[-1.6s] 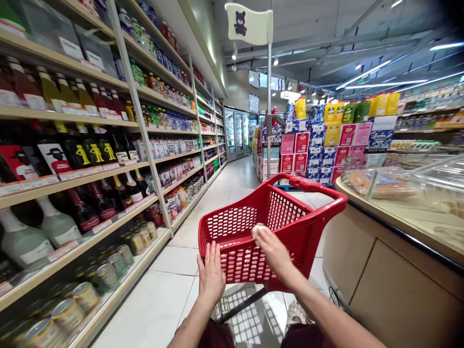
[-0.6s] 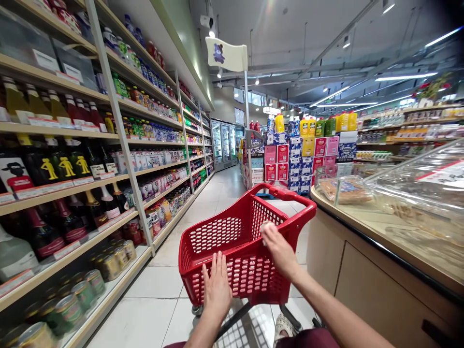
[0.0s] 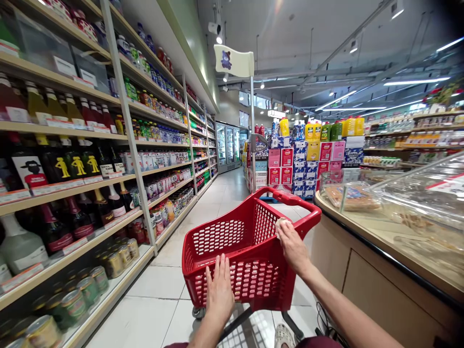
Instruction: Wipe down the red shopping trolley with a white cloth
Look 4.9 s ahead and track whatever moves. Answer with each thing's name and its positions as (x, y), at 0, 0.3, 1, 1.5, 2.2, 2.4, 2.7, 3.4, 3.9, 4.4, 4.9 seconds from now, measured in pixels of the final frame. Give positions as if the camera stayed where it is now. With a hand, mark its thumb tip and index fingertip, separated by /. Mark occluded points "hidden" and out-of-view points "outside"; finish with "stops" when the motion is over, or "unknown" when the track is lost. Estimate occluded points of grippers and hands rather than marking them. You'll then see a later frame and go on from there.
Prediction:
red shopping trolley: (246, 251) (248, 247) (245, 236) (248, 246) (243, 250) (243, 249) (240, 252) (244, 251) stops
white cloth: (280, 226) (267, 230) (250, 247) (261, 270) (243, 273) (230, 273) (246, 277) (257, 316) (279, 282) (274, 312) (236, 291)
left hand: (227, 290)/(228, 259) (214, 282)/(214, 258) (236, 294)/(236, 266) (236, 301)/(239, 269) (210, 304)/(218, 272) (209, 306)/(218, 273) (210, 314)/(216, 275) (229, 337)/(238, 296) (241, 339)/(254, 298) (234, 339)/(248, 298) (215, 336)/(222, 295)
right hand: (283, 243)/(270, 230) (274, 241)/(263, 230) (257, 254)/(245, 249) (271, 289)/(259, 275) (247, 288)/(238, 271) (239, 293)/(227, 279) (258, 296)/(247, 281) (261, 325)/(250, 310) (286, 319)/(277, 300) (284, 323)/(272, 304) (246, 322)/(232, 306)

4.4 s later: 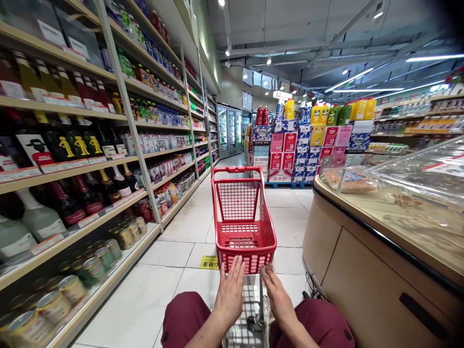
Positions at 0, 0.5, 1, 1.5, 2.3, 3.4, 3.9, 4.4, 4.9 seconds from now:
white cloth: (265, 270) (233, 254) (228, 264) (270, 239) (264, 237) (245, 236) (257, 236) (270, 236) (247, 244)
left hand: (231, 288)/(243, 259) (214, 286)/(221, 257) (213, 283)/(217, 254) (223, 267)/(228, 242) (224, 269)/(229, 244) (236, 267)/(239, 244) unknown
right hand: (273, 278)/(264, 263) (241, 276)/(229, 265) (232, 278)/(220, 268) (265, 254)/(258, 240) (262, 253)/(256, 238) (255, 248)/(249, 236) unknown

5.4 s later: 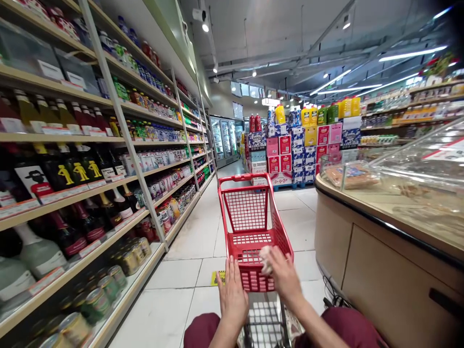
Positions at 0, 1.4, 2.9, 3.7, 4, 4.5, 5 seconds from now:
white cloth: (265, 257) (260, 271) (280, 252) (271, 258) (282, 253) (265, 255) (288, 253)
left hand: (234, 291)/(235, 260) (261, 267)/(259, 264) (237, 288)/(240, 260) (244, 296)/(247, 262) (246, 297)/(249, 263) (243, 293)/(245, 262) (241, 294)/(242, 262)
right hand: (276, 270)/(264, 254) (269, 279)/(262, 260) (280, 274)/(268, 257) (284, 278)/(271, 261) (283, 273)/(275, 256) (283, 275)/(271, 258) (285, 271)/(277, 253)

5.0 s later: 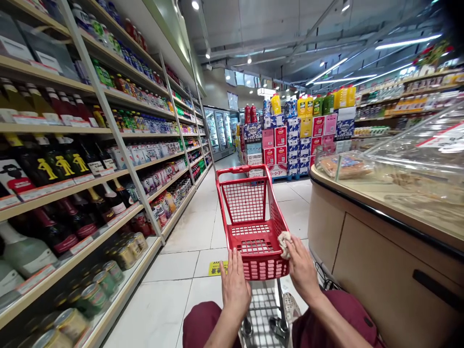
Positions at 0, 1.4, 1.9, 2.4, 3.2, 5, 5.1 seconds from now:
red shopping trolley: (251, 225) (250, 224) (254, 225) (255, 221) (238, 222) (229, 227) (228, 226)
white cloth: (284, 243) hidden hidden (260, 253) (262, 235) hidden hidden
left hand: (239, 283)/(239, 253) (267, 260)/(268, 242) (262, 257)/(266, 247) (257, 257)/(261, 254) (258, 241)/(262, 239) (189, 230)/(186, 217) (194, 232)/(190, 217)
right hand: (281, 259)/(273, 243) (265, 264)/(265, 244) (280, 267)/(278, 248) (289, 262)/(284, 245) (284, 245)/(280, 246) unknown

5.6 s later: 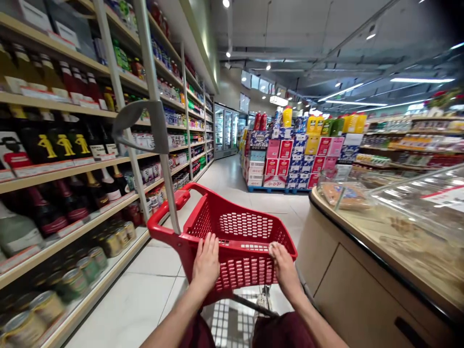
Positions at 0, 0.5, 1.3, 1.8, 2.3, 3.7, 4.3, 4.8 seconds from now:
white cloth: (272, 250) (289, 253) (261, 254) (293, 247) (271, 252) (271, 252) (271, 252) (242, 246)
left hand: (215, 258)/(219, 240) (224, 266)/(228, 244) (258, 250)/(267, 256) (238, 256)/(239, 243) (221, 261)/(221, 241) (223, 262)/(222, 242) (223, 264)/(222, 243) (203, 259)/(206, 239)
right hand: (264, 256)/(260, 245) (282, 260)/(275, 247) (260, 259)/(260, 252) (287, 255)/(285, 242) (276, 259)/(271, 244) (274, 260)/(271, 251) (272, 259)/(267, 246) (246, 258)/(238, 245)

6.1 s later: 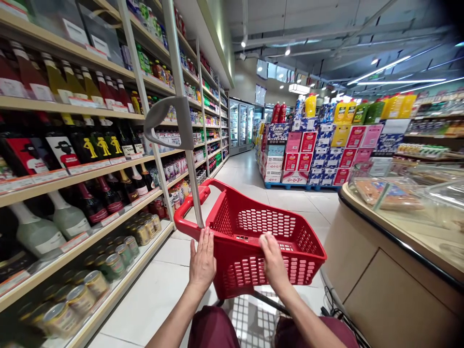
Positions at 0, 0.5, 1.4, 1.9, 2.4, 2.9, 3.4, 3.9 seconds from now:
white cloth: (267, 235) (288, 236) (286, 240) (314, 246) (281, 241) (228, 233) (240, 233) (267, 240)
left hand: (209, 254)/(213, 231) (235, 254)/(240, 234) (255, 261)/(260, 241) (243, 260)/(248, 238) (233, 258)/(238, 237) (203, 253)/(205, 230) (210, 254)/(213, 231) (236, 257)/(242, 236)
right hand: (263, 252)/(252, 234) (287, 257)/(277, 239) (301, 260)/(293, 243) (306, 260)/(300, 241) (281, 257)/(275, 239) (233, 249)/(226, 233) (247, 253)/(237, 237) (281, 259)/(271, 243)

